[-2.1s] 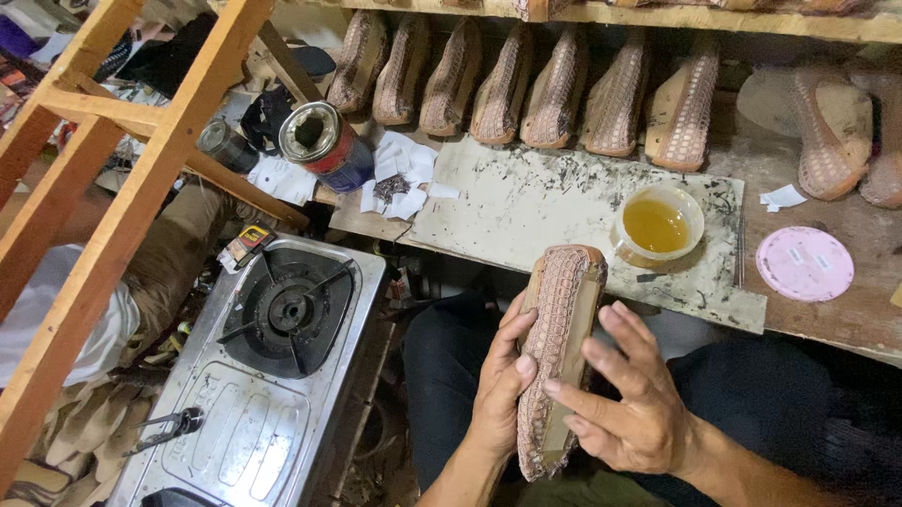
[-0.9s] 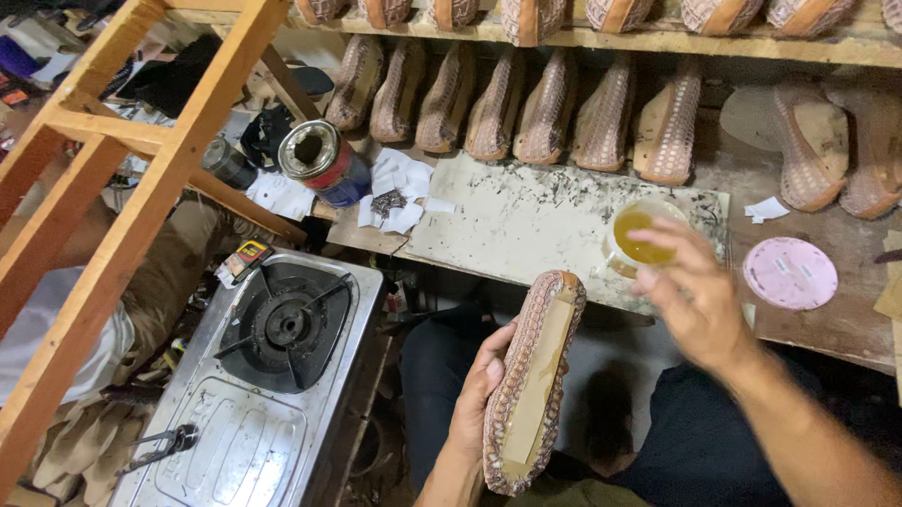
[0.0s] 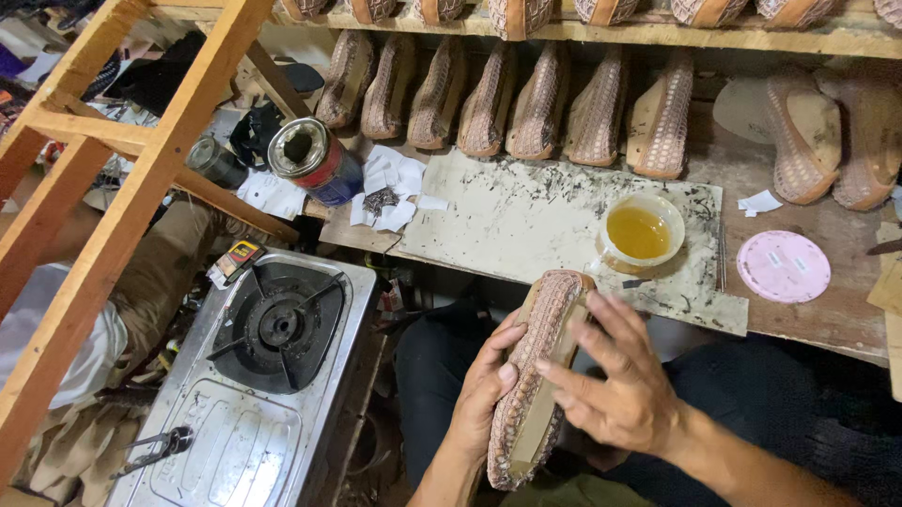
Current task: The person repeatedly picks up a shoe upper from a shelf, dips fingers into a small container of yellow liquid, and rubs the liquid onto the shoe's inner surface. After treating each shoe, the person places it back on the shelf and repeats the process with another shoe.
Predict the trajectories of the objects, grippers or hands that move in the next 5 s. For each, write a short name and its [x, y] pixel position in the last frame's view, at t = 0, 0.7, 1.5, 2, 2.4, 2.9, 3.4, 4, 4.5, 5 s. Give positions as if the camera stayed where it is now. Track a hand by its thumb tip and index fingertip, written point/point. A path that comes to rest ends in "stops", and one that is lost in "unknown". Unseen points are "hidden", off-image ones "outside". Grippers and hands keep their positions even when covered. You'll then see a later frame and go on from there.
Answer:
pink woven shoe on a wooden last: [537, 377] [539, 381] [526, 384] [499, 386] [510, 378] [521, 363] [532, 362] [513, 362] [518, 363] [520, 346]
left hand: [507, 367]/[528, 330] [513, 386]/[529, 342] [488, 366]/[516, 328] [455, 357]/[497, 323] [464, 356]/[503, 318] [479, 335]/[511, 305] [494, 334]/[516, 307] [466, 339]/[505, 302] [468, 344]/[506, 302] [478, 327]/[507, 291]
right hand: [557, 398]/[541, 370] [590, 332]/[582, 302] [572, 350]/[565, 307] [617, 266]/[636, 233] [634, 275]/[633, 292] [533, 447]/[515, 415] [537, 399]/[519, 361] [592, 308]/[597, 279] [625, 296]/[615, 295] [535, 452]/[519, 410]

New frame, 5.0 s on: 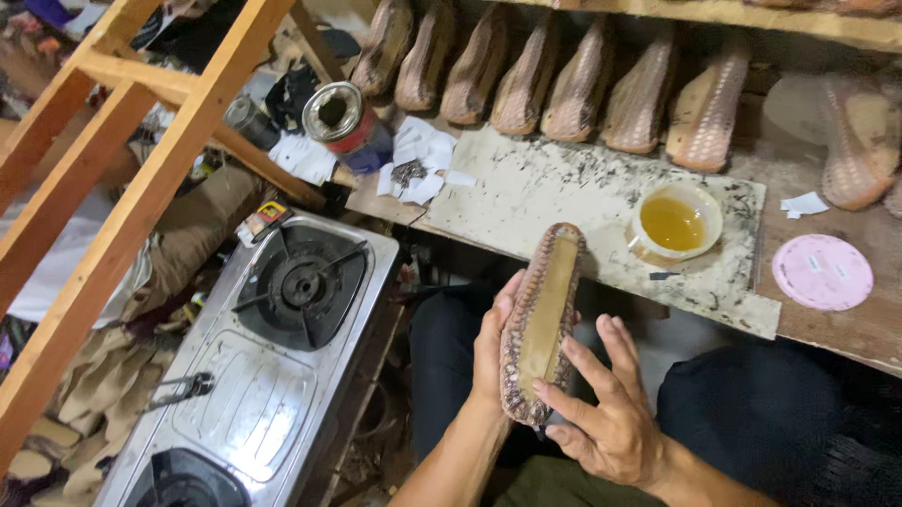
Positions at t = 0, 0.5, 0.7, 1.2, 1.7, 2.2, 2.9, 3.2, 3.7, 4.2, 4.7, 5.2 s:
pink woven shoe on a wooden last: [541, 324] [519, 348] [511, 349] [574, 322] [740, 210] [817, 141] [788, 122] stops
pink woven shoe on a wooden last: [857, 142] [857, 142] [857, 142] [857, 142] [857, 142] [857, 142] [857, 142] [857, 142] [871, 134] [702, 246] [496, 349] [546, 375]
left hand: [502, 300]/[533, 269] [469, 304]/[540, 308] [471, 311]/[541, 323] [467, 376]/[496, 354] [451, 397]/[472, 368] [455, 410]/[468, 387] [474, 396]/[470, 390] [505, 355]/[499, 358] [506, 335]/[504, 344] [579, 370]/[570, 300] [470, 334]/[523, 333] [512, 328]/[549, 304]
right hand: [549, 425]/[536, 384] [623, 387]/[617, 288] [637, 379]/[644, 271] [709, 373]/[688, 288] [827, 305]/[834, 260] [876, 177]/outside [814, 123]/[878, 127] [827, 150]/outside outside [838, 289]/[845, 247] [663, 257]/[690, 214] [639, 323]/[623, 330]

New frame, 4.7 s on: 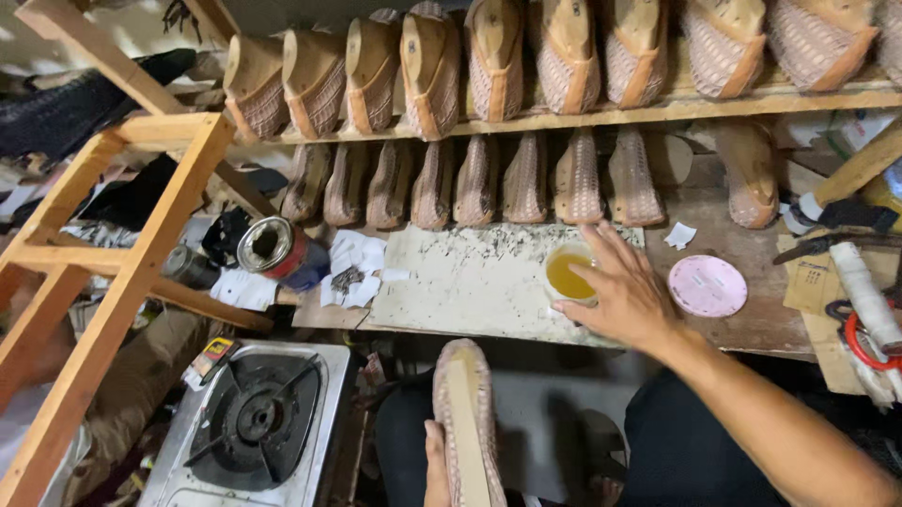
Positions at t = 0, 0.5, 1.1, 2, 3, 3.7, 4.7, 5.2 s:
pink woven shoe on a wooden last: [467, 430] [505, 441] [517, 436] [510, 437] [514, 441] [519, 434] [526, 427] [517, 435]
left hand: [427, 422]/[479, 407] [450, 407]/[484, 374] [466, 388]/[498, 363] [459, 384]/[495, 351] [468, 400]/[498, 351] [468, 401]/[488, 349] [494, 415]/[502, 352] [467, 391]/[494, 343]
right hand: [563, 309]/[574, 269] [553, 373]/[545, 382] [515, 463]/[489, 437] [555, 355]/[554, 370] [534, 380]/[520, 363] [571, 301]/[580, 323] [536, 365]/[518, 342] [510, 396]/[493, 373]

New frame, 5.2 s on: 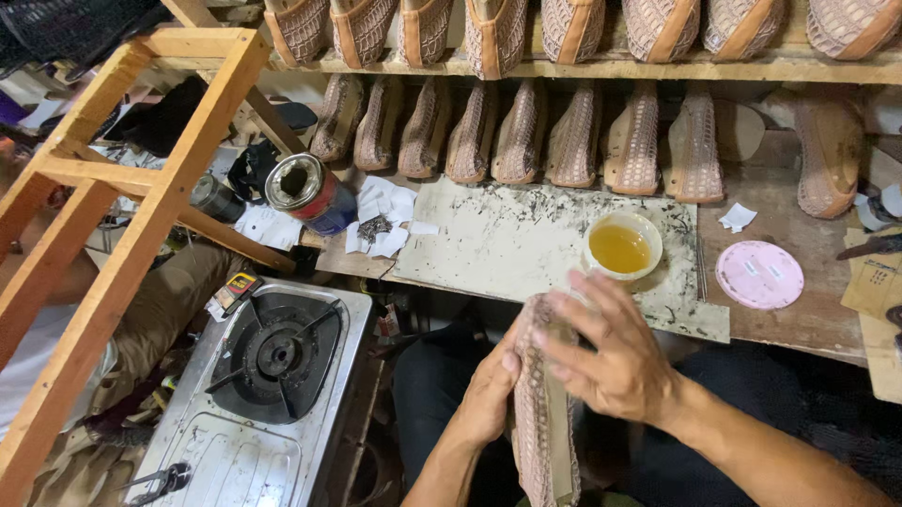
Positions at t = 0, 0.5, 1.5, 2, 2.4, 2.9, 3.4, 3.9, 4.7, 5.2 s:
pink woven shoe on a wooden last: [544, 404] [508, 396] [511, 390] [502, 375] [537, 365] [542, 362] [526, 358] [521, 351] [543, 359] [547, 368]
left hand: [508, 356]/[534, 309] [460, 347]/[497, 318] [467, 335]/[517, 326] [449, 373]/[489, 340] [501, 375]/[518, 326] [510, 368]/[521, 325] [485, 360]/[512, 317] [479, 355]/[507, 311] [507, 354]/[534, 318] [512, 353]/[544, 329]
right hand: [552, 367]/[537, 341] [601, 282]/[620, 252] [554, 377]/[551, 354] [607, 274]/[627, 258] [568, 429]/[548, 393] [553, 444]/[531, 413] [585, 320]/[593, 301] [613, 282]/[621, 278] [547, 450]/[524, 409] [549, 458]/[524, 435]

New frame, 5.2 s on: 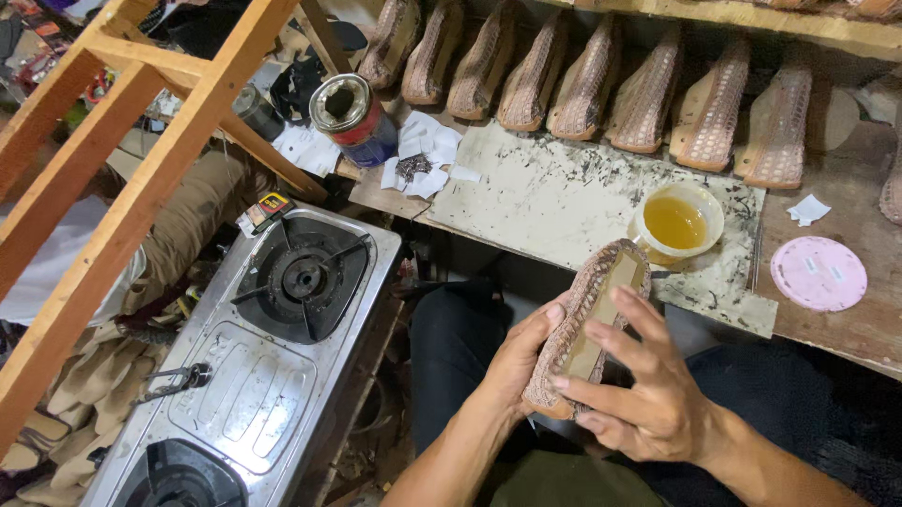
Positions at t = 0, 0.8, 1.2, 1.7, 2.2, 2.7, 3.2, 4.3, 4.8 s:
pink woven shoe on a wooden last: [588, 328] [582, 327] [583, 324] [548, 331] [584, 359] [535, 324] [523, 340] [577, 325] [582, 323]
left hand: [555, 307]/[589, 289] [545, 303]/[588, 306] [541, 303]/[583, 306] [501, 315]/[532, 261] [572, 397]/[563, 288] [506, 356]/[512, 274] [476, 323]/[516, 287] [546, 302]/[568, 276] [554, 317]/[571, 274]
right hand: [582, 414]/[562, 387] [575, 422]/[560, 392] [584, 434]/[563, 409] [675, 306]/[650, 303] [597, 327]/[598, 265] [639, 291]/[629, 268] [650, 256]/[677, 231] [572, 433]/[553, 410] [585, 410]/[568, 382]

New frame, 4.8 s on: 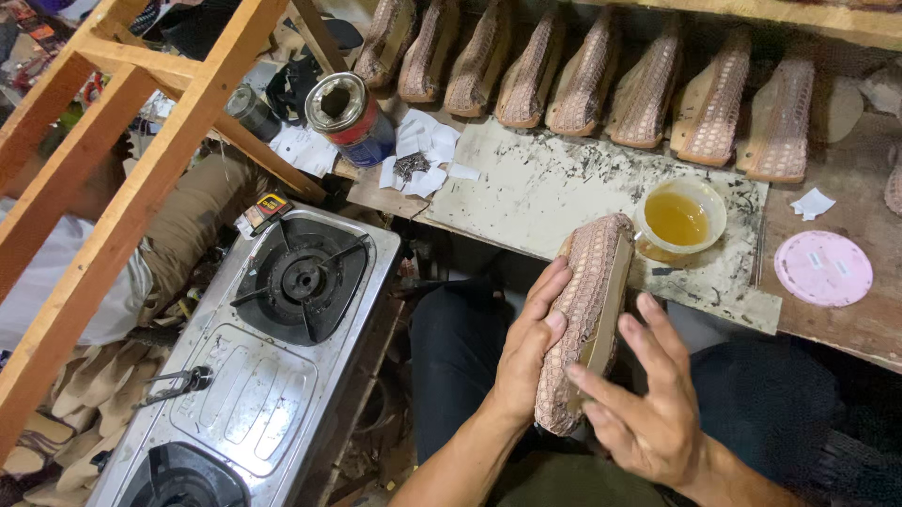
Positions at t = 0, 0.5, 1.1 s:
pink woven shoe on a wooden last: [584, 324] [578, 318] [542, 324]
left hand: [555, 318]/[571, 274] [549, 324]/[562, 271] [510, 316]/[523, 279]
right hand: [587, 413]/[570, 385] [592, 389]/[579, 361] [645, 261]/[663, 233]

